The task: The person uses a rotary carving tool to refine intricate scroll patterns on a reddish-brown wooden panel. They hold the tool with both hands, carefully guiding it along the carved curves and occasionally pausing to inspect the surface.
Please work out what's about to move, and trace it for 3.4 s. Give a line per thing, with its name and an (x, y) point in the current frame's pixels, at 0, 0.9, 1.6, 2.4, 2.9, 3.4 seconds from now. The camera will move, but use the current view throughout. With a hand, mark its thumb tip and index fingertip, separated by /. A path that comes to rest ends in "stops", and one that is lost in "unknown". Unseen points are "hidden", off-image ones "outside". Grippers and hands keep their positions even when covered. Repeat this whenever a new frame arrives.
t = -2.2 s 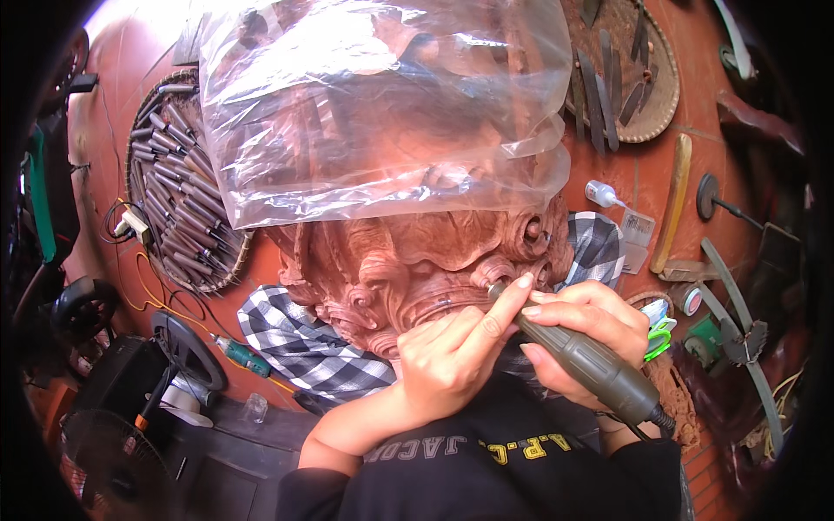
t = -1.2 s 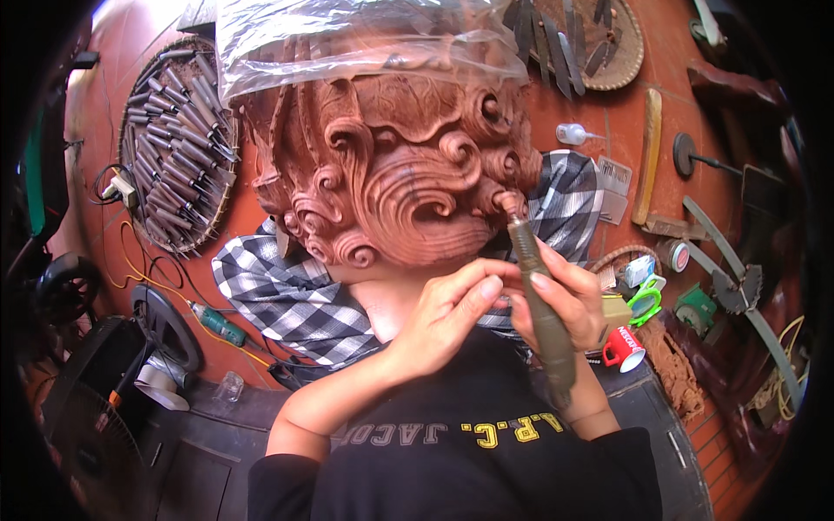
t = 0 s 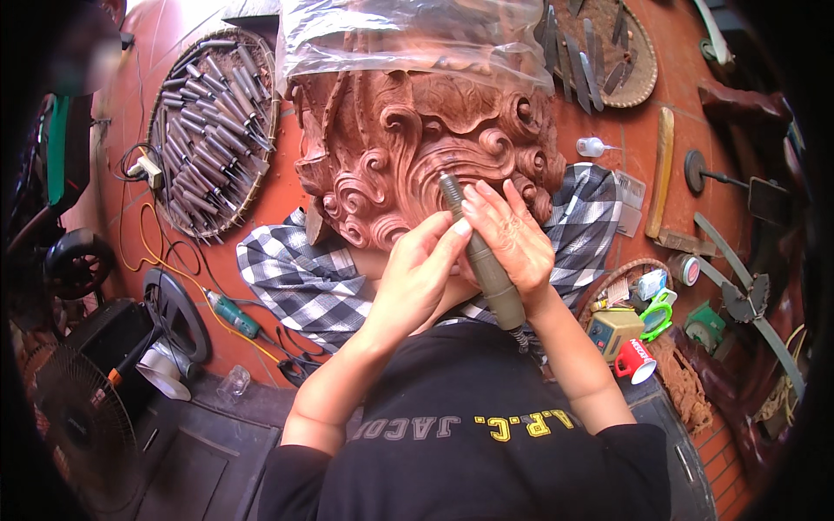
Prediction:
olive-green rotary carving tool: (482, 254) (485, 257) (498, 257) (579, 202) (593, 172) (608, 119)
small reddish sanding bit: (439, 169) (463, 165) (475, 172) (498, 169) (503, 151) (516, 144)
left hand: (464, 226)/(478, 229) (478, 230)/(484, 226) (495, 234)/(497, 234) (543, 243)/(541, 169) (548, 224)/(542, 143) (579, 211)/(541, 113)
right hand: (462, 241)/(466, 204) (469, 246)/(480, 207) (481, 244)/(490, 214) (566, 201)/(544, 172) (582, 166)/(559, 144) (593, 116)/(559, 110)

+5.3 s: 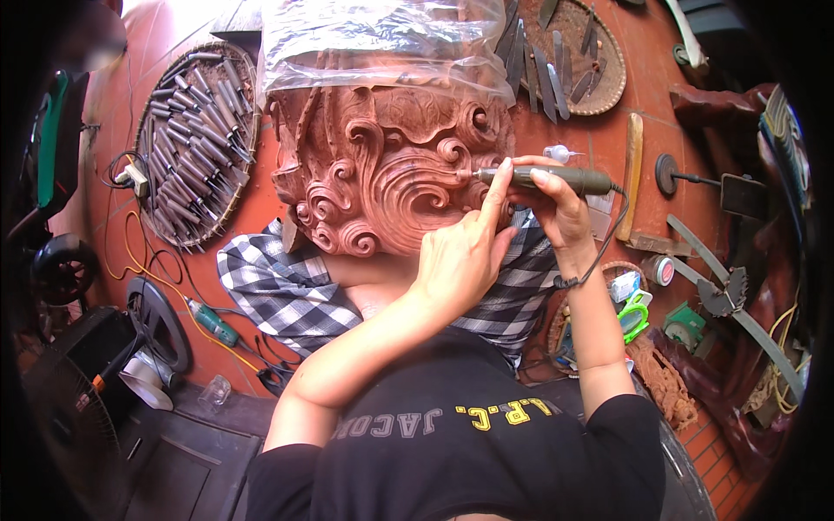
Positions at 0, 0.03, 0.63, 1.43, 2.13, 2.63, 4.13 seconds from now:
olive-green rotary carving tool: (547, 180) (547, 183) (551, 196) (555, 193) (459, 308) (458, 321) (412, 301)
small reddish sanding bit: (464, 173) (464, 176) (463, 175) (466, 171) (416, 235) (429, 251) (371, 268)
left hand: (505, 238)/(496, 160) (503, 243)/(497, 165) (501, 250)/(496, 167) (498, 243)/(495, 164) (433, 268)/(453, 264) (442, 285)/(455, 280) (419, 302)/(414, 285)
right hand: (538, 174)/(512, 157) (538, 180)/(512, 163) (513, 198)/(513, 170) (512, 191)/(515, 163) (493, 306)/(510, 278) (575, 331)/(576, 330) (404, 328)/(422, 311)

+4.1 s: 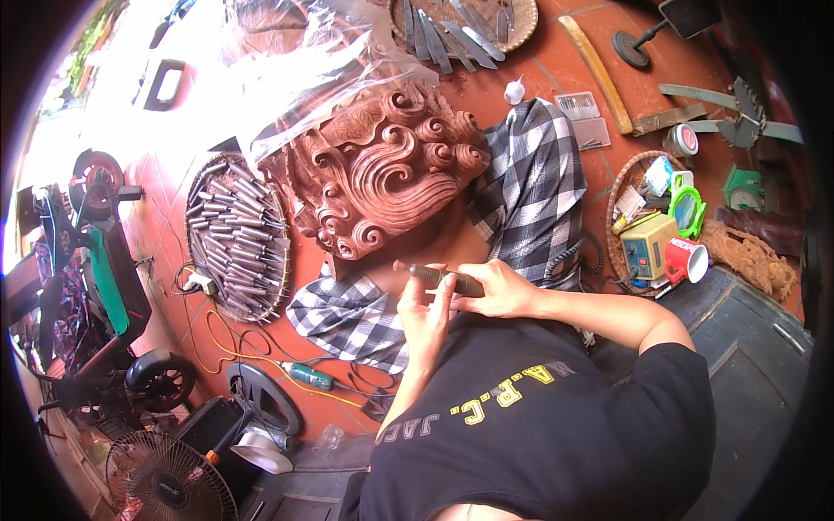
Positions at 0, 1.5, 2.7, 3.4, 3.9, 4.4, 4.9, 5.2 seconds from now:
olive-green rotary carving tool: (447, 280) (427, 263) (424, 286) (464, 264) (468, 268) (470, 267) (464, 255) (466, 251)
small reddish sanding bit: (399, 266) (386, 251) (385, 250) (447, 230) (542, 127) (556, 171) (592, 116) (645, 93)
left hand: (450, 277)/(442, 266) (431, 261)/(423, 275) (442, 264)/(426, 288) (483, 272)/(488, 265) (489, 271)/(492, 268) (490, 269)/(493, 266) (485, 258)/(491, 257) (484, 256)/(490, 252)
right hand: (449, 308)/(465, 288) (437, 291)/(452, 274) (426, 321)/(431, 318) (468, 251)/(447, 234) (574, 134)/(561, 122) (577, 180)/(561, 123) (603, 105)/(594, 102) (642, 88)/(640, 93)

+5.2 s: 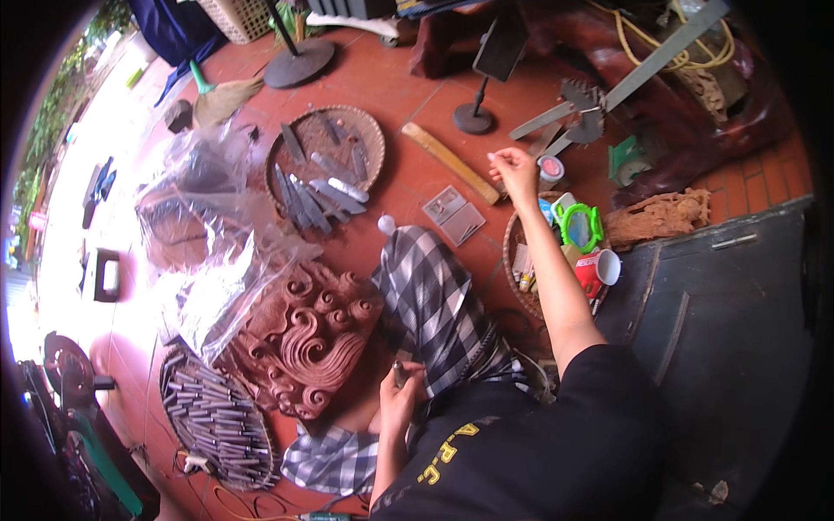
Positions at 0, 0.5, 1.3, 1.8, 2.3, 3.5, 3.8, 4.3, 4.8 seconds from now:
olive-green rotary carving tool: (400, 376) (402, 374) (408, 368) (403, 369) (404, 367) (385, 397) (388, 402) (384, 400) (399, 406)
small reddish sanding bit: (493, 156) (431, 212) (551, 88) hidden hidden hidden hidden hidden hidden
small dark pink cylindrical sanding bit: hidden hidden hidden (556, 94) (481, 151) (383, 378) (331, 383) (335, 386) (339, 389)
left hand: (416, 374)/(420, 368) (419, 371)/(421, 368) (424, 368)/(427, 364) (421, 364)/(424, 363) (421, 363)/(424, 360) (368, 377)/(378, 376) (371, 411)/(371, 367) (352, 404)/(363, 389) (355, 398)/(372, 387)
right hand: (487, 154)/(489, 159) (431, 213)/(440, 206) (547, 85)/(554, 88) (545, 95)/(562, 98) (487, 149)/(493, 152) (396, 382)/(377, 354) (401, 388)/(417, 425) (392, 420)/(380, 399) (532, 300)/(542, 289)

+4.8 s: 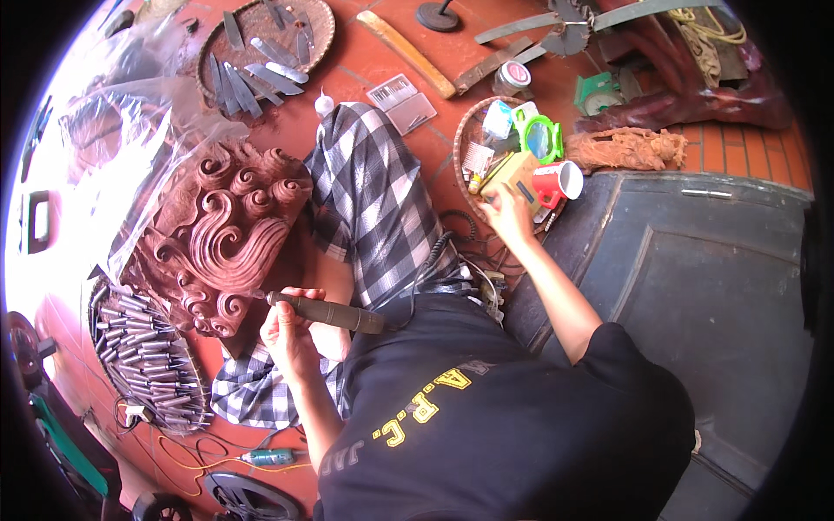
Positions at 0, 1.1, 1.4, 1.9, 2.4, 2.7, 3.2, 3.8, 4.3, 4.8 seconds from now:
olive-green rotary carving tool: (328, 314) (335, 300) (344, 267) (338, 229) (319, 259) (318, 240) (314, 158) (294, 144) (273, 130) (282, 142)
small dark pink cylindrical sanding bit: (258, 294) (261, 277) (263, 254) (262, 228) (247, 255) (247, 235) (256, 200) (249, 207) (233, 195) (237, 201)
left hand: (277, 305)/(297, 291) (277, 287)/(305, 272) (283, 261)/(308, 240) (281, 232)/(313, 217) (258, 263)/(291, 250) (263, 244)/(297, 229) (332, 221)/(275, 183) (317, 218)/(255, 181) (301, 193)/(232, 164) (304, 203)/(240, 171)
right hand: (479, 206)/(491, 196) (325, 311)/(293, 302) (304, 275)/(291, 263) (304, 245)/(287, 217) (285, 268)/(268, 243) (290, 259)/(269, 228) (301, 180)/(279, 168) (281, 166)/(266, 166) (263, 149)/(248, 149) (271, 161)/(258, 157)

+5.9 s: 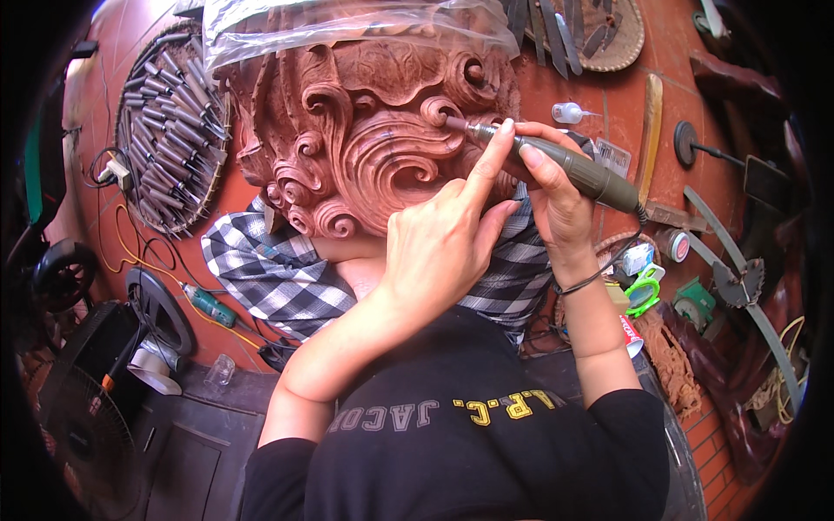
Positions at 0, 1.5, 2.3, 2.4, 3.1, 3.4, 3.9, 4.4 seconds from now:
olive-green rotary carving tool: (563, 165) (545, 196) (509, 233) (507, 233) (507, 231) (505, 233) (466, 250) (469, 247)
small dark pink cylindrical sanding bit: (455, 122) (457, 125) (452, 134) (452, 134) (452, 135) (461, 130) (435, 144) (425, 138)
left hand: (509, 212)/(505, 124) (484, 208)/(499, 131) (457, 223)/(483, 154) (456, 224)/(483, 154) (457, 224)/(482, 156) (457, 223)/(485, 153) (428, 232)/(450, 161) (426, 232)/(443, 157)
right hand: (528, 151)/(517, 120) (499, 182)/(509, 146) (470, 203)/(488, 171) (467, 203)/(487, 172) (469, 206)/(485, 172) (467, 205)/(490, 168) (431, 208)/(453, 180) (430, 211)/(450, 178)

